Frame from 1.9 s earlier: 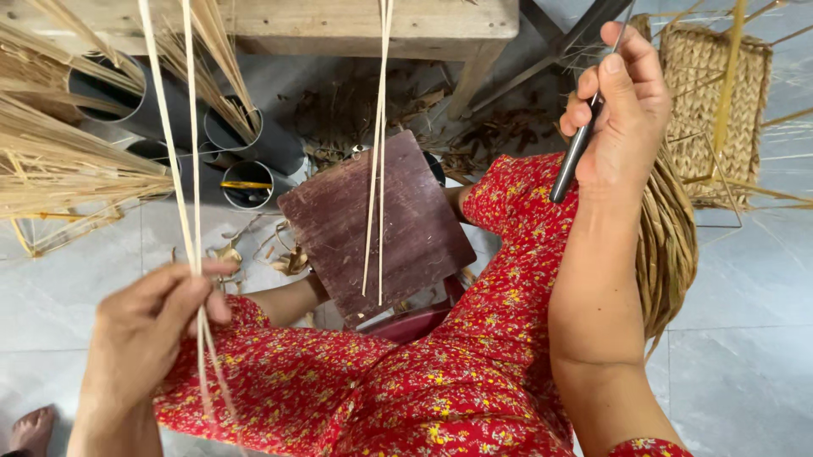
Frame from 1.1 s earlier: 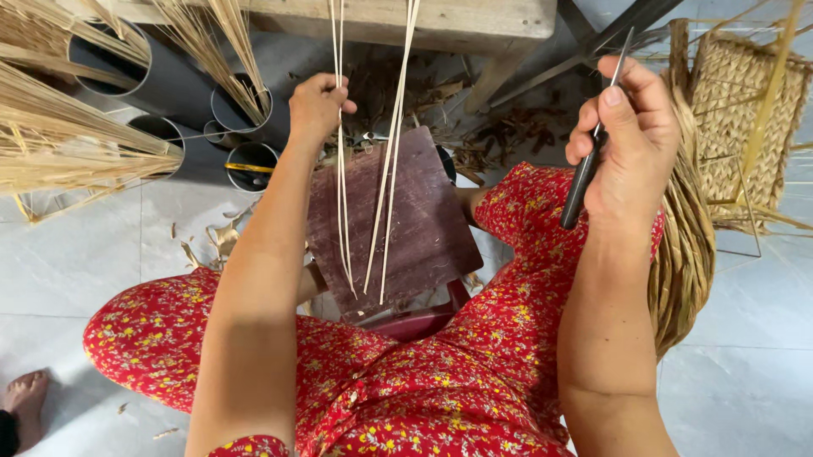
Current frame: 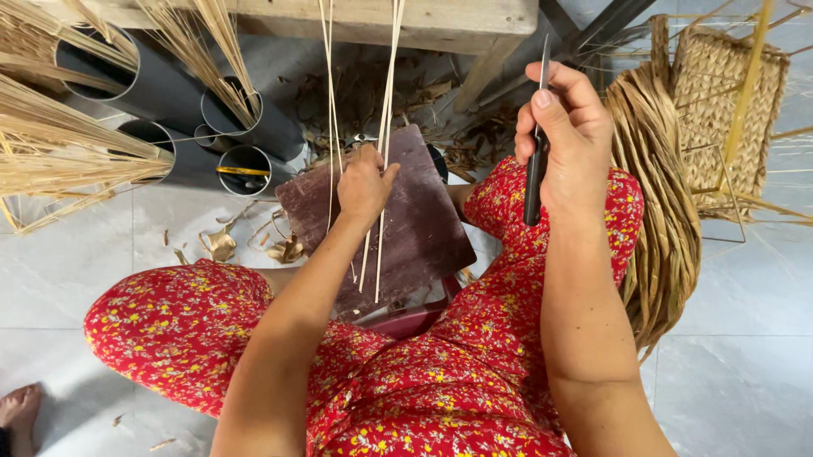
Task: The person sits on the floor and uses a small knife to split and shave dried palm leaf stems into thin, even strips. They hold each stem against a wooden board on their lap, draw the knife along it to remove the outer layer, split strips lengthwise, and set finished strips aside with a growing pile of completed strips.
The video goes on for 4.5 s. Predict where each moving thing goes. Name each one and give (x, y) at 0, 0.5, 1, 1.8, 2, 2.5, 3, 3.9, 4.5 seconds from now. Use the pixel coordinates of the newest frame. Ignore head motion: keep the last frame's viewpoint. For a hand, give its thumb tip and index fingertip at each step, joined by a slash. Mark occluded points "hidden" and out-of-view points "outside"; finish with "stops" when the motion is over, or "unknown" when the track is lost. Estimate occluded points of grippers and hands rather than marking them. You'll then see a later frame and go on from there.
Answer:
small black-handled knife: (539, 133) (511, 163) (434, 212) (416, 243) (360, 243) (382, 262) (383, 269) (370, 275) (368, 280)
pale palm leaf stem: (386, 142) (375, 172) (385, 245) (377, 254) (301, 294) (277, 308) (286, 288) (283, 277) (284, 281)
left hand: (396, 166)/(376, 163) (380, 171)/(376, 174) (401, 219)/(397, 221) (231, 240)/(231, 224) (299, 241)/(296, 218) (345, 235)/(346, 211) (353, 243)/(353, 225) (353, 250)/(349, 228) (351, 248)/(346, 231)
right hand: (539, 91)/(533, 71) (513, 124)/(502, 107) (407, 183)/(398, 169) (397, 196)/(390, 193) (334, 244)/(327, 238) (389, 241)/(365, 203) (388, 255)/(379, 207) (377, 257)/(372, 224) (373, 262)/(368, 231)

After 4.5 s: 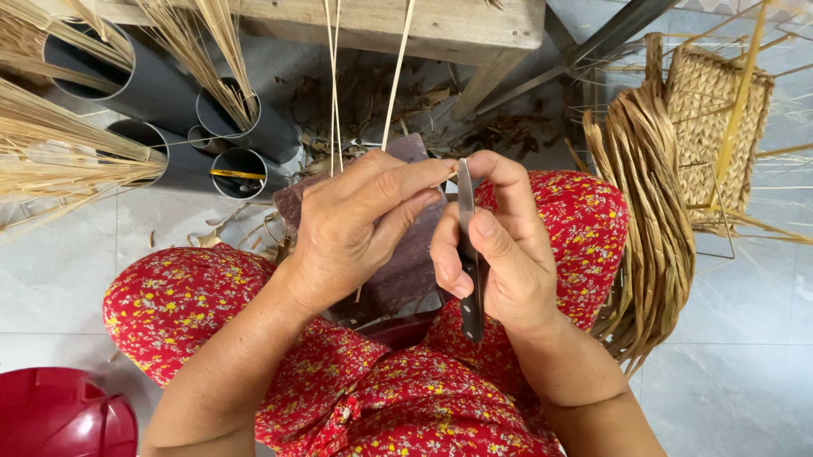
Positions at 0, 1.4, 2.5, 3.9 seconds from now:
small black-handled knife: (469, 250) (464, 263) (465, 268) (459, 271)
left hand: (434, 197)/(442, 159) (431, 206)/(436, 176) (430, 210)/(435, 183) (415, 207)/(431, 184)
right hand: (486, 216)/(469, 167) (481, 230)/(461, 182) (482, 236)/(463, 185) (473, 235)/(456, 184)

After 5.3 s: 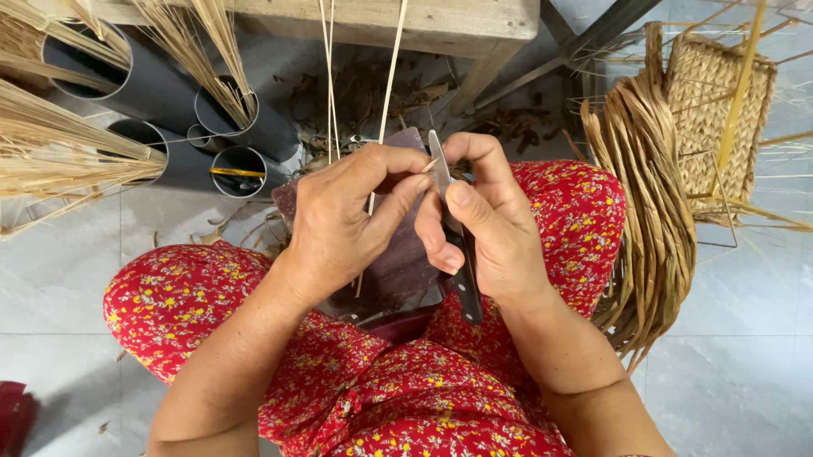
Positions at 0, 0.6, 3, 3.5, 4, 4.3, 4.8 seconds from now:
small black-handled knife: (453, 228) (450, 226) (375, 222) (400, 206) (378, 220) (379, 218) (378, 241)
pale palm leaf stem: (428, 166) (425, 166) (346, 140) (366, 137) (343, 146) (355, 129) (307, 117)
right hand: (464, 186)/(449, 154) (460, 180)/(444, 154) (350, 182)/(342, 178) (377, 154)/(370, 151) (354, 186)/(348, 182) (355, 183)/(350, 179) (349, 200)/(345, 202)

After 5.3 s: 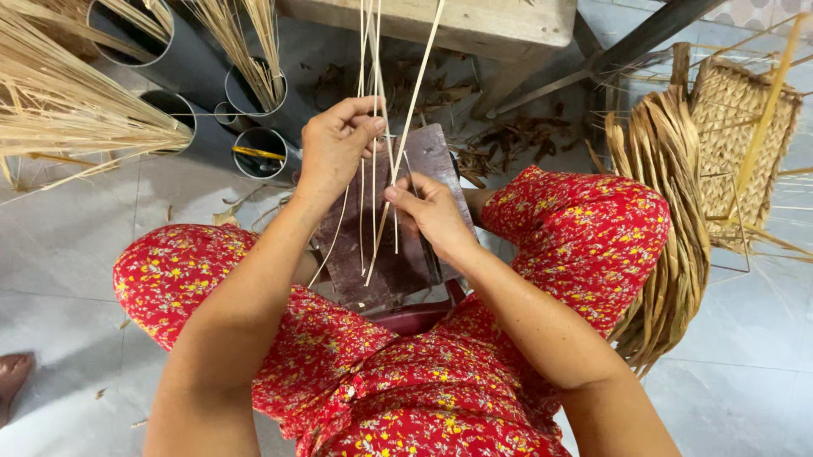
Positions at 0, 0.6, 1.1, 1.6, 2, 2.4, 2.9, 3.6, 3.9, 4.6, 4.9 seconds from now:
small black-handled knife: (423, 228) (430, 219) (416, 235) (422, 229) (431, 151) (435, 143) (418, 134) (360, 245) (367, 339) (436, 188) (408, 201)
pale palm leaf stem: (387, 133) (408, 121) (386, 125) (364, 120) (392, 126) (419, 132) (406, 123) (284, 99) (243, 69) (320, 89) (315, 86)
left hand: (380, 121)/(381, 101) (352, 134)/(349, 127) (380, 138)/(381, 134) (366, 132)/(369, 129) (393, 143)/(399, 135) (408, 165)/(414, 154) (400, 146)/(418, 130) (266, 23)/(285, 29) outside (324, 115)/(306, 89) (353, 135)/(316, 116)
right hand: (389, 189)/(396, 197) (404, 182)/(401, 188) (384, 201)/(378, 208) (395, 177)/(385, 179) (415, 156)/(430, 105) (435, 130)/(438, 80) (416, 142)/(412, 92) (358, 248)/(320, 231) (359, 356)/(315, 363) (428, 130)/(419, 123) (372, 162)/(378, 150)

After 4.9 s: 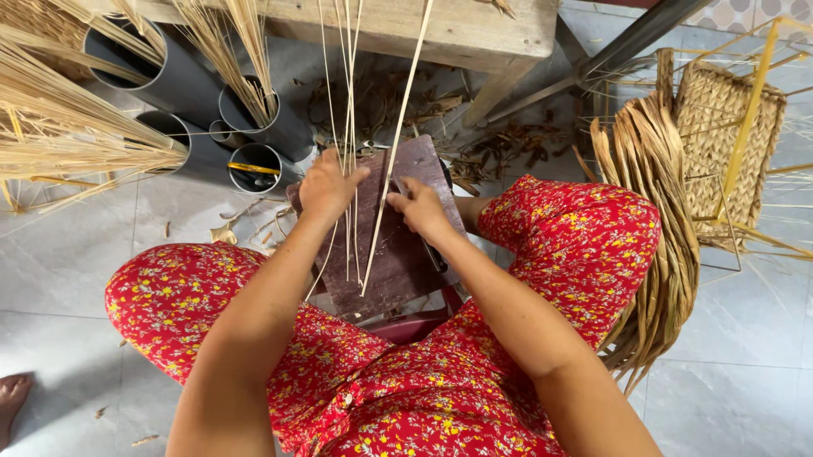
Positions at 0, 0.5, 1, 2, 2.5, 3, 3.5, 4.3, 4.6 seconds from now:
small black-handled knife: (420, 228) (419, 218) (470, 188) (469, 218) (481, 196) (468, 230) (475, 247) (465, 257) (464, 261)
pair of thin split palm strips: (351, 133) (363, 133) (369, 128) stops
pale palm leaf stem: (333, 127) (358, 131) stops
pale palm leaf stem: (395, 143) (404, 141) (454, 122) (236, 159) (188, 203) (246, 197) (334, 200) (337, 216) (354, 216)
left hand: (368, 170)/(333, 154) (377, 174)/(373, 173) (402, 193)/(434, 174) (478, 269)/(496, 243) (372, 154)/(381, 117) (422, 182)/(427, 152) (439, 196)/(445, 166) (442, 201)/(444, 178) (438, 208)/(447, 182)
right hand: (387, 194)/(391, 182) (389, 178)/(390, 184) (444, 148)/(437, 145) (440, 189)/(414, 177) (496, 172)/(468, 110) (482, 204)/(458, 139) (492, 215)/(473, 160) (483, 224)/(469, 172) (483, 228)/(469, 179)

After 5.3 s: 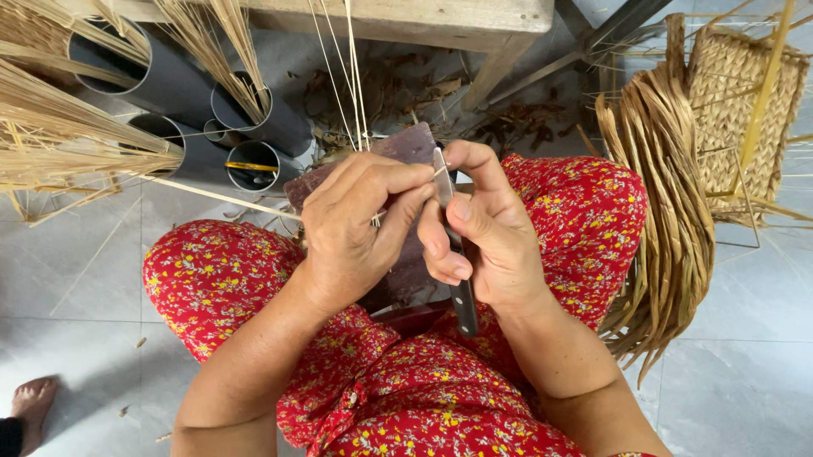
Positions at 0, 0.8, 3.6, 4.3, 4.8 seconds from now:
small black-handled knife: (453, 241) (446, 234) (402, 279) (411, 243) (399, 237)
pale palm leaf stem: (286, 215) (297, 216) hidden (339, 158) (341, 145)
right hand: (464, 201)/(449, 157) (460, 188)/(443, 151) (356, 238)/(357, 236) (372, 198)/(363, 195) (364, 189)/(367, 186)

